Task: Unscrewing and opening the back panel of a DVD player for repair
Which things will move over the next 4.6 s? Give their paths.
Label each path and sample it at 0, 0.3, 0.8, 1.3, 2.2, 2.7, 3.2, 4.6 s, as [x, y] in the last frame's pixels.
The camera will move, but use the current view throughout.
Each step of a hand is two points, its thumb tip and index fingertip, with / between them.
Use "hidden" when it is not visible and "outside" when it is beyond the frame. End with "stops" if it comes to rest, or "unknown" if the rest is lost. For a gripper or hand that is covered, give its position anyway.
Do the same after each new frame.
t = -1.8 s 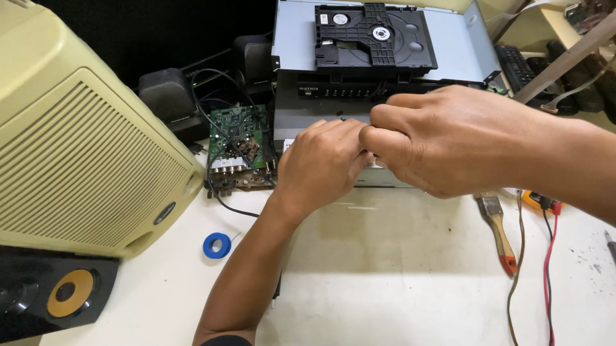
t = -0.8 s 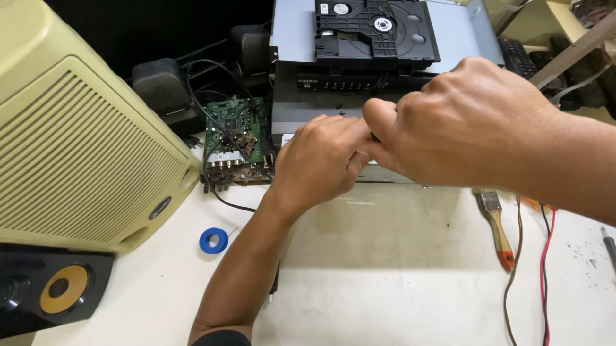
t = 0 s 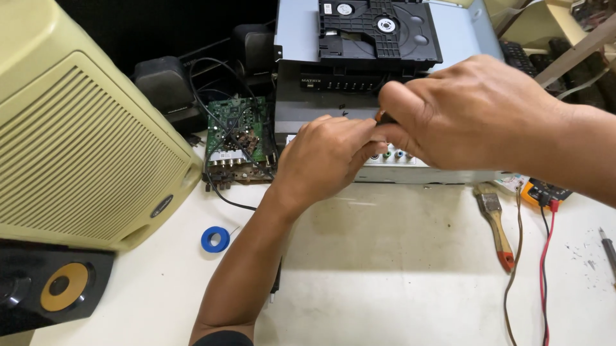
black-handled screwdriver: [385, 119] [380, 133] [388, 123] [387, 119] [386, 115] [388, 125] [376, 139] hidden
left hand: [384, 143]/[370, 141] [382, 137]/[360, 142] [364, 140]/[357, 146] [372, 139]/[367, 145] [381, 139]/[376, 127] [365, 145]/[366, 143] [373, 142]/[356, 152] [381, 138]/[361, 143]
right hand: [378, 132]/[418, 110] [386, 124]/[398, 119] [376, 142]/[408, 111] [380, 133]/[407, 110] [380, 116]/[416, 112] [373, 143]/[409, 113] [371, 153]/[390, 116] [377, 109]/[410, 113]

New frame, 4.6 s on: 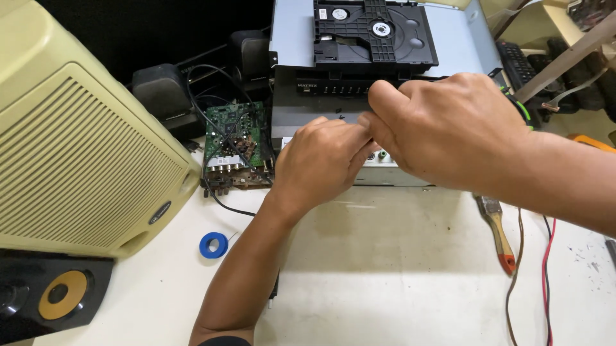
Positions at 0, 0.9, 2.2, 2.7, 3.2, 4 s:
black-handled screwdriver: hidden [371, 131] [372, 145] [373, 145] [373, 145] hidden
left hand: [376, 141]/[357, 146] [362, 147]/[357, 154] [382, 174]/[369, 128] [374, 178]/[363, 139] [369, 175]/[352, 149] [366, 175]/[356, 160]
right hand: [371, 112]/[404, 116] [364, 137]/[399, 124] [386, 163]/[387, 139] [390, 162]/[381, 150] [382, 170]/[391, 138] [381, 160]/[383, 153]

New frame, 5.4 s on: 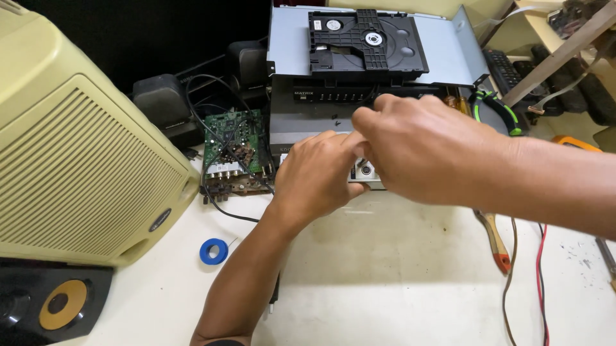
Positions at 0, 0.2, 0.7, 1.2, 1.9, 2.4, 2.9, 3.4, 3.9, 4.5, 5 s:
left hand: [361, 188]/[357, 157] [363, 182]/[354, 154] [368, 179]/[346, 160] [350, 167]/[350, 158] [353, 167]/[343, 162] [340, 163]/[341, 165] [359, 183]/[338, 162] [339, 165]/[335, 165] [360, 169]/[346, 158] [363, 179]/[345, 156] [362, 185]/[343, 158]
right hand: [374, 142]/[385, 151] [380, 159]/[375, 159] [376, 158]/[370, 153] [368, 161]/[379, 169] [374, 150]/[382, 158] [365, 158]/[371, 166] [390, 153]/[385, 147] [358, 159]/[362, 157] [370, 155]/[372, 156] [382, 148]/[385, 151] [391, 149]/[398, 149]

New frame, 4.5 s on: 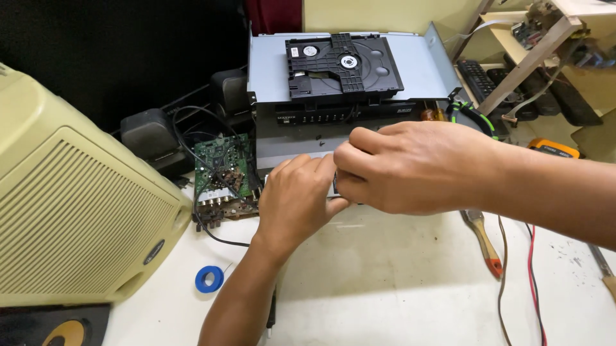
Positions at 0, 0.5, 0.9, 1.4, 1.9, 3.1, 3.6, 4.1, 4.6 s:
black-handled screwdriver: [341, 173] [348, 171] [348, 167] [353, 172] [369, 151] [358, 163] [358, 165] [350, 165] [353, 167]
left hand: [346, 198]/[326, 178] [346, 203]/[325, 180] [348, 201]/[329, 180] [349, 200]/[337, 159] [360, 201]/[333, 171] [340, 173]/[336, 170] [332, 173]/[336, 172] [338, 171]/[336, 169] [330, 172]/[332, 175]
right hand: [356, 173]/[359, 175] [367, 172]/[373, 170] [366, 176]/[346, 178] [351, 190]/[340, 161] [354, 154]/[377, 138] [363, 167]/[343, 150] [353, 178]/[349, 151] [357, 167]/[346, 153] [367, 152]/[343, 154]

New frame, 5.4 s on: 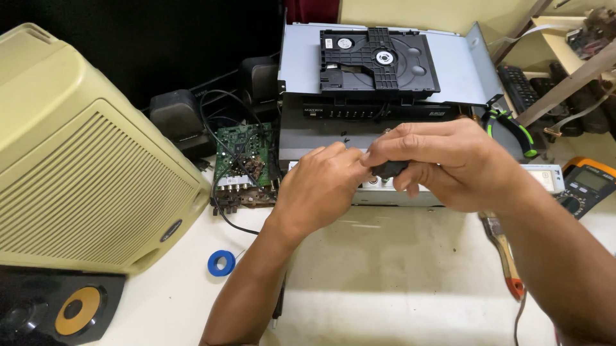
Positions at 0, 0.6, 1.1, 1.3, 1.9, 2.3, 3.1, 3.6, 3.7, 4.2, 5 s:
black-handled screwdriver: [388, 169] [390, 169] [388, 170] [385, 168] [389, 166] [390, 166] [387, 172] [485, 163] [502, 179] [505, 249] [550, 227]
left hand: [350, 173]/[359, 177] [360, 174]/[378, 155] [369, 175]/[367, 169] [367, 172]/[365, 166] [367, 175]/[364, 170] [361, 174]/[367, 172] [364, 175]/[366, 171] [360, 200]/[371, 165] [356, 195]/[372, 164] [376, 202]/[371, 162] [359, 211]/[358, 160]
right hand: [393, 173]/[374, 156] [387, 181]/[390, 148] [394, 180]/[378, 157] [393, 167]/[381, 154] [404, 160]/[377, 150] [404, 157]/[378, 156] [409, 170]/[379, 156] [520, 176]/[522, 133] [542, 185]/[532, 133] [529, 263]/[529, 240] [524, 196]/[534, 183]

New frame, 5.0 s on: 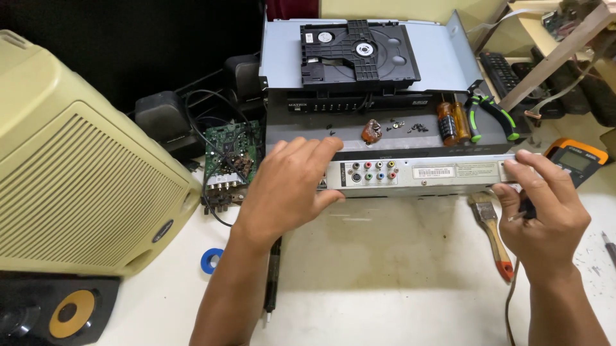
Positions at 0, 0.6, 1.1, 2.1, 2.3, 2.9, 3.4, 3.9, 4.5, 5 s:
black-handled screwdriver: [526, 205] [530, 214] [536, 230] [472, 294] [483, 295] [447, 221] [527, 255] [523, 238] [401, 238] [395, 238]
open silver DVD player with circuit boards: [406, 174] [400, 181] [406, 198] [385, 239] stops
yellow toothbrush: hidden hidden [432, 193] [432, 193] [432, 193] [428, 216] [517, 246] [509, 250] stops
left hand: [341, 200]/[337, 149] [315, 202]/[281, 152] [301, 220]/[273, 183] [308, 292]/[301, 284] [307, 292]/[299, 286] [312, 299]/[297, 284] [365, 300]/[373, 271] [366, 296]/[365, 281] [322, 232]/[330, 227] [345, 258]/[337, 235]
right hand: [501, 176]/[510, 162] [503, 181]/[513, 170] [503, 205]/[520, 181] [468, 292]/[471, 288] [465, 298]/[465, 288] [458, 228]/[446, 211] [519, 264]/[534, 260] [507, 238]/[517, 236] [395, 244]/[388, 231] [389, 245]/[380, 232]

